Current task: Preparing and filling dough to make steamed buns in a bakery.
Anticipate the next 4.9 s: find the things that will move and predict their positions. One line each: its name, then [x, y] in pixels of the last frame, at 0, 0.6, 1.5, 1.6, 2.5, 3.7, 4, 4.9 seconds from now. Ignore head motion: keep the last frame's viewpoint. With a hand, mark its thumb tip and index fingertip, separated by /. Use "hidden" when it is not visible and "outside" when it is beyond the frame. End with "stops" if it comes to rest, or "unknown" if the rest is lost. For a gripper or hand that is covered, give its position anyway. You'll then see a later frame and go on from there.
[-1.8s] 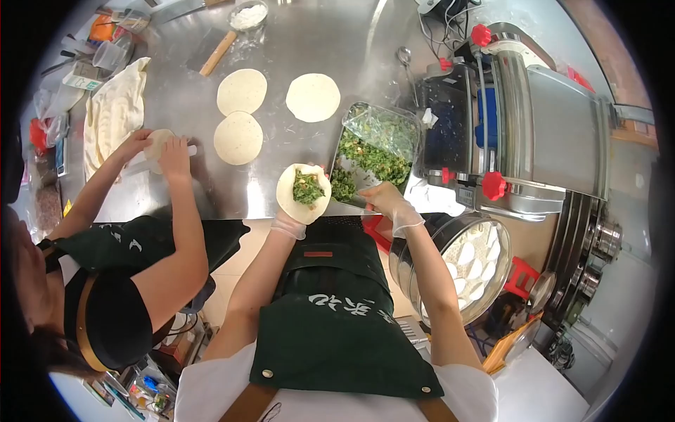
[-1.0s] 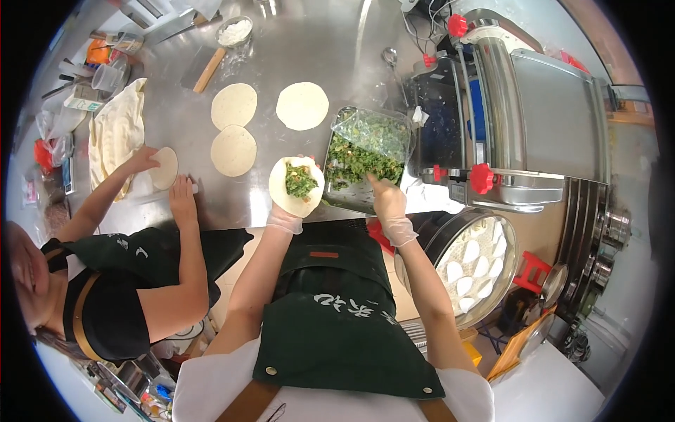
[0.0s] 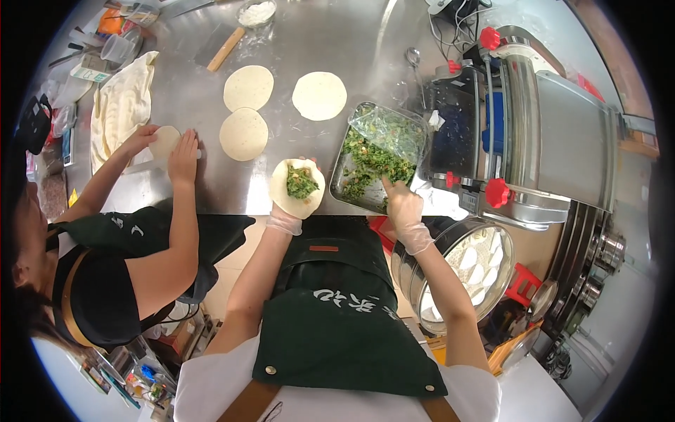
dough wrapper filled with greens (bun): [297, 187] [306, 188] [301, 178] [303, 177] [366, 171] [367, 169] [369, 166] [365, 153]
metal spoon: [382, 178] [386, 192] [366, 189] [368, 188] [377, 175] [400, 181] [410, 187] [389, 178]
left hand: [286, 165]/[300, 162] [296, 165]/[308, 164] [301, 156]/[306, 155] [303, 155]/[310, 153] [360, 146]/[381, 139] [371, 139]/[397, 141] [370, 142]/[395, 139] [359, 124]/[385, 125]
right hand: [390, 197]/[382, 184] [393, 200]/[391, 195] [376, 202]/[367, 194] [379, 203]/[371, 193] [386, 212]/[384, 186] [400, 202]/[401, 181] [407, 209]/[412, 186] [397, 212]/[395, 186]

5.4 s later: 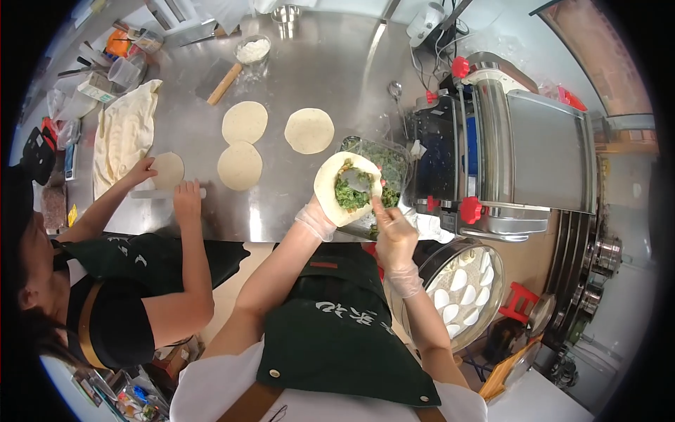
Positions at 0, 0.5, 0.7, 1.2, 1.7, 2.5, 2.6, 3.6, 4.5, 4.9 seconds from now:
dough wrapper filled with greens (bun): [347, 188] [346, 190] [347, 188] [344, 186] [346, 186] [336, 192] [346, 197] [341, 206] [343, 225] [345, 221]
metal spoon: [366, 191] [365, 193] [367, 193] [379, 206] [375, 202] [378, 227] [380, 227] hidden hidden hidden
left hand: [346, 159]/[367, 161] [345, 161]/[366, 165] [345, 159]/[367, 165] [345, 161]/[360, 164] [343, 158]/[362, 161] [336, 163]/[355, 164] [345, 167]/[368, 168] [350, 203]/[358, 173] [290, 195]/[351, 189] [357, 220]/[357, 196]
right hand: [388, 224]/[378, 200] [383, 226]/[374, 202] [378, 230]/[372, 205] [378, 233]/[380, 212] [378, 228]/[376, 207] [377, 235]/[386, 224] [369, 233]/[382, 227] [371, 229]/[378, 226] [378, 235]/[385, 225] [375, 245]/[380, 237]

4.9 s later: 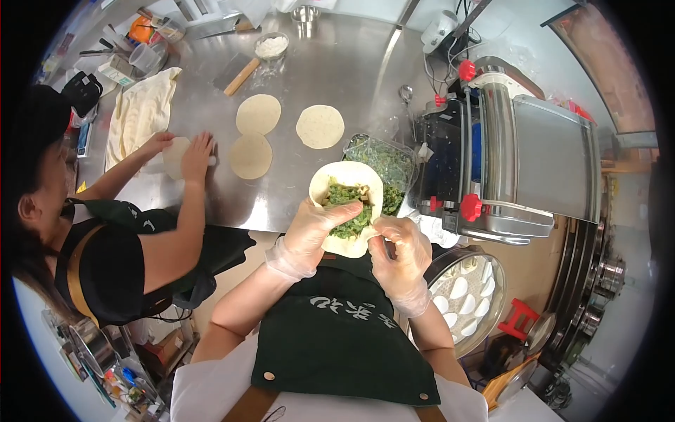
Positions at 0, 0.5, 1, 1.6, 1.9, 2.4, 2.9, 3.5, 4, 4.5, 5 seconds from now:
dough wrapper filled with greens (bun): [346, 208] [357, 206] [360, 207] [363, 209] [365, 208] [360, 212] [358, 215] [363, 224] [355, 216] [354, 214] [360, 215]
left hand: [357, 206]/[359, 185] [369, 210]/[371, 189] [377, 219]/[376, 192] [378, 225]/[377, 190] [384, 220]/[383, 190] [379, 213]/[381, 194] [381, 209]/[387, 194] [378, 220]/[389, 199] [353, 201]/[370, 187] [366, 210]/[372, 190] [373, 214]/[385, 198]
right hand: [374, 234]/[379, 224] [384, 231]/[389, 209] [385, 230]/[394, 217] [379, 234]/[391, 204] [378, 232]/[396, 203] [382, 230]/[387, 216] [385, 231]/[385, 219] [382, 231]/[389, 216] [381, 231]/[389, 222] [373, 232]/[380, 220] [375, 232]/[380, 221]

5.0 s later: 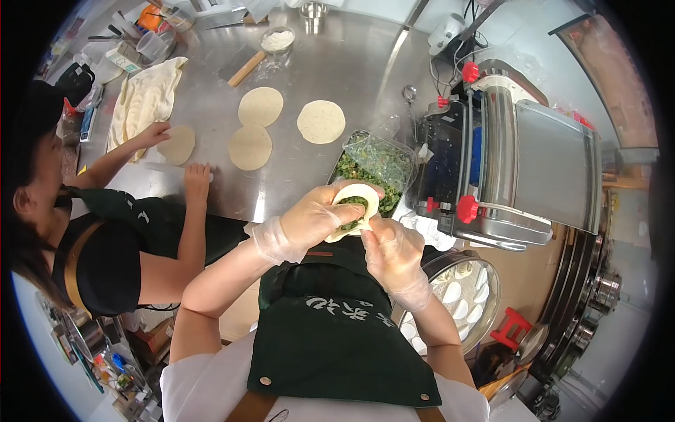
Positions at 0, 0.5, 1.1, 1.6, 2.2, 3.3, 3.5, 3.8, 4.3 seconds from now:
dough wrapper filled with greens (bun): [353, 210] [356, 215] [352, 209] [350, 209] [362, 211] [370, 209] [370, 215] [361, 207] [375, 224]
left hand: [366, 209]/[380, 194] [366, 210]/[382, 198] [361, 202]/[367, 176] [362, 209]/[372, 184] [361, 212]/[383, 186] [365, 213]/[384, 183] [376, 225]/[387, 179] [325, 177]/[372, 175] [380, 167]/[398, 208]
right hand: [368, 228]/[373, 217] [366, 229]/[374, 220] [369, 226]/[375, 219] [366, 223]/[376, 210] [365, 225]/[373, 212] [370, 219]/[380, 208] [368, 220]/[380, 205] [380, 222]/[386, 216] [395, 247]/[392, 236]

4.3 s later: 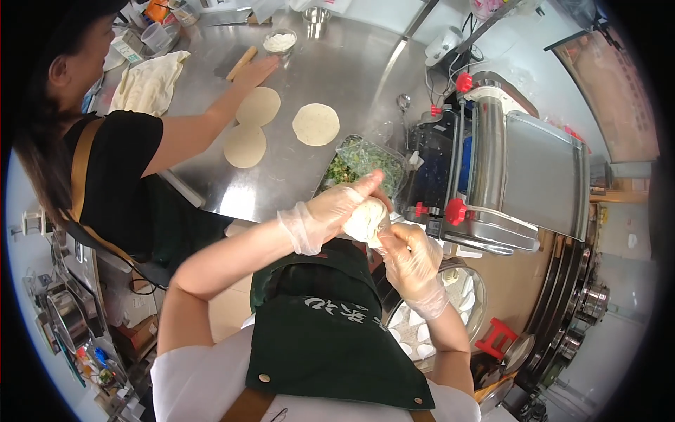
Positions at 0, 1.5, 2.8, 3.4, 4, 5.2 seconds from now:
dough wrapper filled with greens (bun): [366, 222] [396, 239] [276, 255] [278, 201] stops
left hand: [373, 166]/[388, 207] [403, 206]/[424, 237] [261, 233]/[294, 240] [246, 212]/[259, 183] [251, 207]/[263, 182] [250, 206]/[266, 183]
right hand: [384, 245]/[383, 232] [408, 257]/[416, 243] [273, 267]/[284, 242] [287, 213]/[307, 187] [296, 207]/[304, 181] [294, 210]/[303, 186]

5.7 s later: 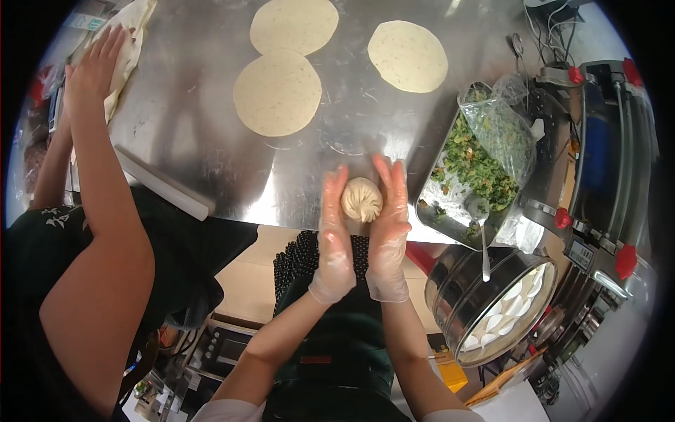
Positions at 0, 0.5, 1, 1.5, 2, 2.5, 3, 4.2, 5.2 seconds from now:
dough wrapper filled with greens (bun): [362, 199] [361, 201] [366, 200] [369, 192] [490, 324] [484, 292] [491, 292] hidden hidden
flat round dough wrapper: [408, 56] [408, 56] [408, 56] [408, 56] [408, 56] [408, 56] [408, 56] [408, 56] [404, 75]
right hand: [411, 228]/[399, 162] [403, 225]/[391, 166] [363, 225]/[402, 178] [352, 197]/[359, 186] [466, 325]/[497, 308] [472, 289]/[486, 286] [474, 321]/[495, 320] [426, 129]/[429, 104] [421, 62]/[428, 61]

